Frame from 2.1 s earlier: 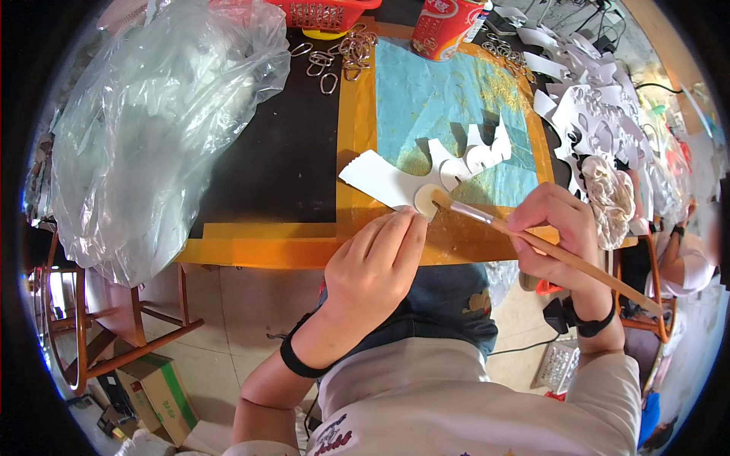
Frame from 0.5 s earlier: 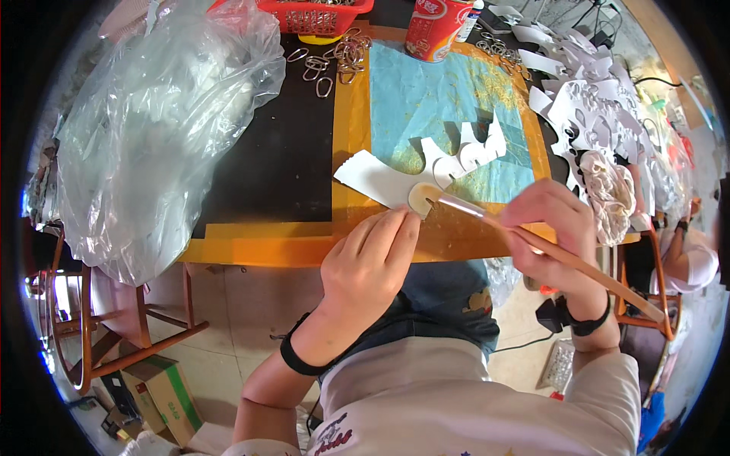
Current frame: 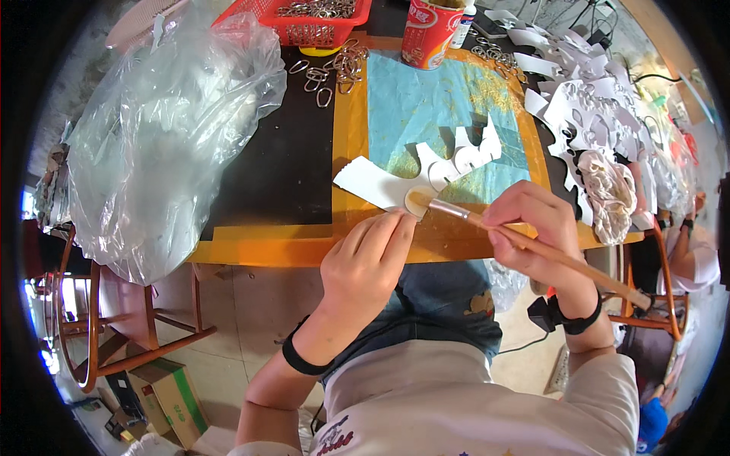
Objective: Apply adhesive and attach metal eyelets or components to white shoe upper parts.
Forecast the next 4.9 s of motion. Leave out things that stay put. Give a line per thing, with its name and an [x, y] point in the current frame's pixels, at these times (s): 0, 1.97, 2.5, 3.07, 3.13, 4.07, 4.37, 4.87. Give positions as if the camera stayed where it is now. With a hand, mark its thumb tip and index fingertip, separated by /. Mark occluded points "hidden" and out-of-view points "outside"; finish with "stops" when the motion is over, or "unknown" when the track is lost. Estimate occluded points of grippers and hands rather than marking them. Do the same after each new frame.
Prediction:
white shoe upper piece: [416, 179] hidden [681, 70] hidden hidden [706, 195] [713, 214] hidden
wooden-handled glue brush: [530, 245] hidden hidden [650, 26] stops

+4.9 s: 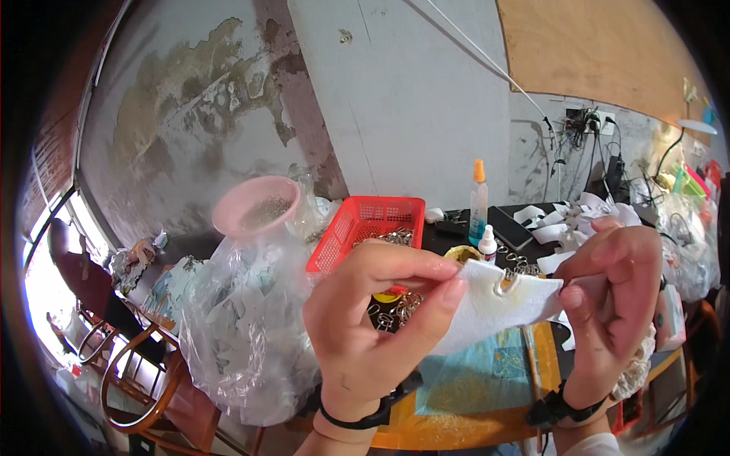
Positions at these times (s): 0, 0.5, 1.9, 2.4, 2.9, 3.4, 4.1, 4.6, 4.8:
white shoe upper piece: [525, 302] [509, 317] [429, 289] [377, 197] [439, 235] [475, 248] [474, 273] [476, 266] [477, 268]
oval metal ring: hidden hidden hidden hidden hidden hidden [495, 240] [477, 246] [479, 244]
left hand: [450, 282]/[437, 271] [472, 326]/[440, 298] [410, 297]/[404, 285] [349, 211]/[345, 192] [407, 234]/[402, 224] [439, 242]/[432, 237] [449, 263]/[441, 258] [456, 260]/[450, 252] [455, 260]/[448, 251]
right hand: [559, 292]/[600, 249] [556, 281]/[591, 255] [507, 263]/[506, 257] [423, 331]/[411, 324] [431, 319]/[427, 313] [513, 236]/[504, 236] [505, 227]/[496, 247] [495, 228]/[484, 241] [488, 234]/[476, 241]

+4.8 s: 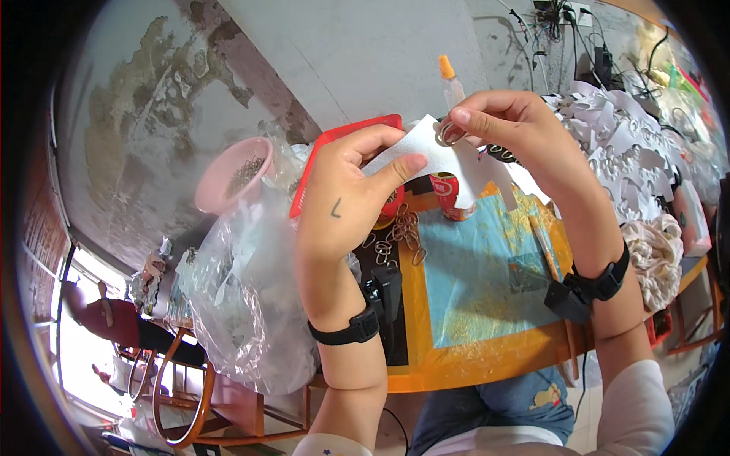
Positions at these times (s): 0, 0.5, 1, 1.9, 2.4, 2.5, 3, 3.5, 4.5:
white shoe upper piece: [456, 162] [460, 164] [457, 174] [464, 164] [463, 132] [463, 139] [434, 131] [434, 150] [459, 137]
oval metal ring: [449, 132] [447, 140] [445, 146] [449, 140] [445, 109] [445, 110] [454, 107] [455, 114] [459, 113]
left hand: [425, 157]/[417, 151] [425, 159]/[415, 157] [424, 165]/[424, 152] [430, 151]/[417, 117] [440, 124]/[402, 105] [439, 121]/[402, 105] [445, 120]/[436, 113] [436, 125]/[439, 144] [445, 125]/[432, 130]
right hand: [455, 117]/[447, 132] [449, 125]/[438, 121] [447, 125]/[431, 122] [448, 123]/[440, 123] [469, 95]/[463, 86] [463, 115]/[464, 99] [472, 119]/[472, 108] [466, 149]/[472, 141] [474, 107]/[476, 97]

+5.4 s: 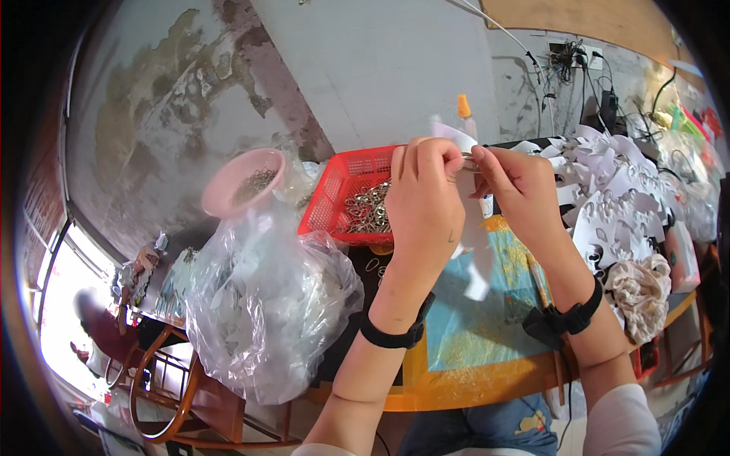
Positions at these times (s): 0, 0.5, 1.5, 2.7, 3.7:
white shoe upper piece: [470, 211] [471, 212] [484, 214] [478, 193] [484, 192]
oval metal ring: [469, 161] [463, 164] hidden hidden [490, 159]
left hand: [455, 161]/[449, 156] [448, 155]/[445, 154] [465, 169]/[451, 167] [470, 161]/[446, 148] [468, 164]/[456, 153]
right hand: [472, 154]/[474, 175] [475, 152]/[476, 172] [480, 186]/[488, 183] [479, 172]/[478, 159] [479, 160]/[492, 119]

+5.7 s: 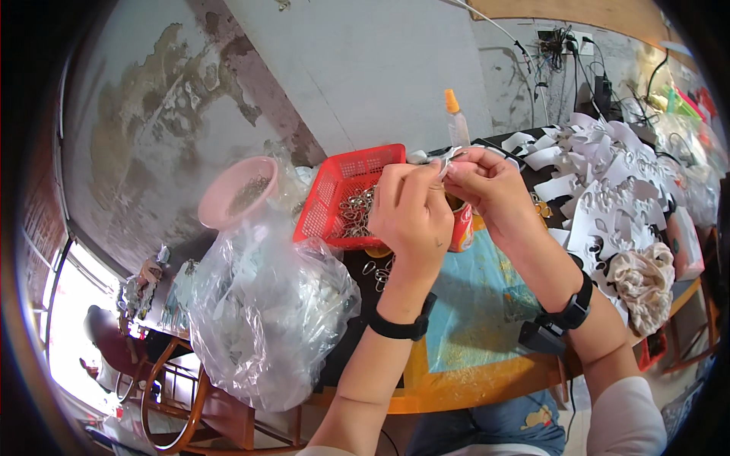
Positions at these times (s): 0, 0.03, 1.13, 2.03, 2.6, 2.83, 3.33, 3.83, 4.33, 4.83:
white shoe upper piece: [453, 171] [450, 169] [461, 158] [495, 125] [506, 117] [488, 142] [469, 134] [424, 158] [437, 161] [445, 183]
oval metal ring: [454, 154] [456, 156] [453, 149] [466, 157] [454, 152] [448, 150] [442, 169] hidden hidden hidden
left hand: [436, 170]/[438, 166] [432, 171]/[436, 167] [451, 163]/[450, 161] [469, 173]/[461, 171] [467, 163]/[441, 168] [453, 153]/[426, 162] [460, 157]/[457, 153] [422, 159]/[423, 146] [441, 160]/[439, 146] [455, 162]/[447, 150]
right hand: [454, 165]/[452, 156] [452, 167]/[450, 158] [468, 153]/[473, 155] [475, 146]/[477, 143] [469, 146]/[486, 140] [471, 141]/[483, 134] [469, 151]/[463, 152] [468, 161]/[472, 146] [467, 164]/[471, 159] [466, 157]/[477, 134]

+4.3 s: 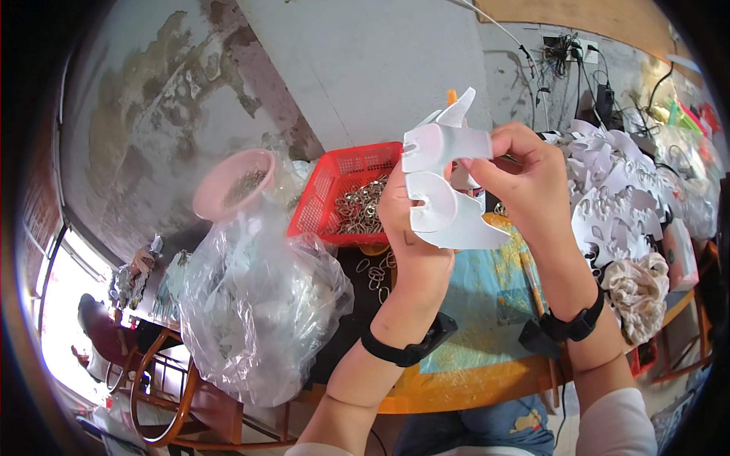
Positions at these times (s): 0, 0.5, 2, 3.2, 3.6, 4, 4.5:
white shoe upper piece: [439, 160] [445, 182] [453, 197] [435, 207] [443, 209] [454, 230] [496, 264]
left hand: [444, 159]/[442, 144] [457, 161]/[450, 150] [439, 191]/[452, 169] [425, 196]/[434, 192] [429, 200]/[428, 190] [446, 228]/[453, 215] [450, 282]/[437, 249]
right hand: [469, 165]/[474, 160] [469, 157]/[480, 135] [452, 197]/[450, 220] [436, 236]/[446, 239] [441, 213]/[448, 219] [457, 198]/[447, 161] [534, 225]/[523, 239]

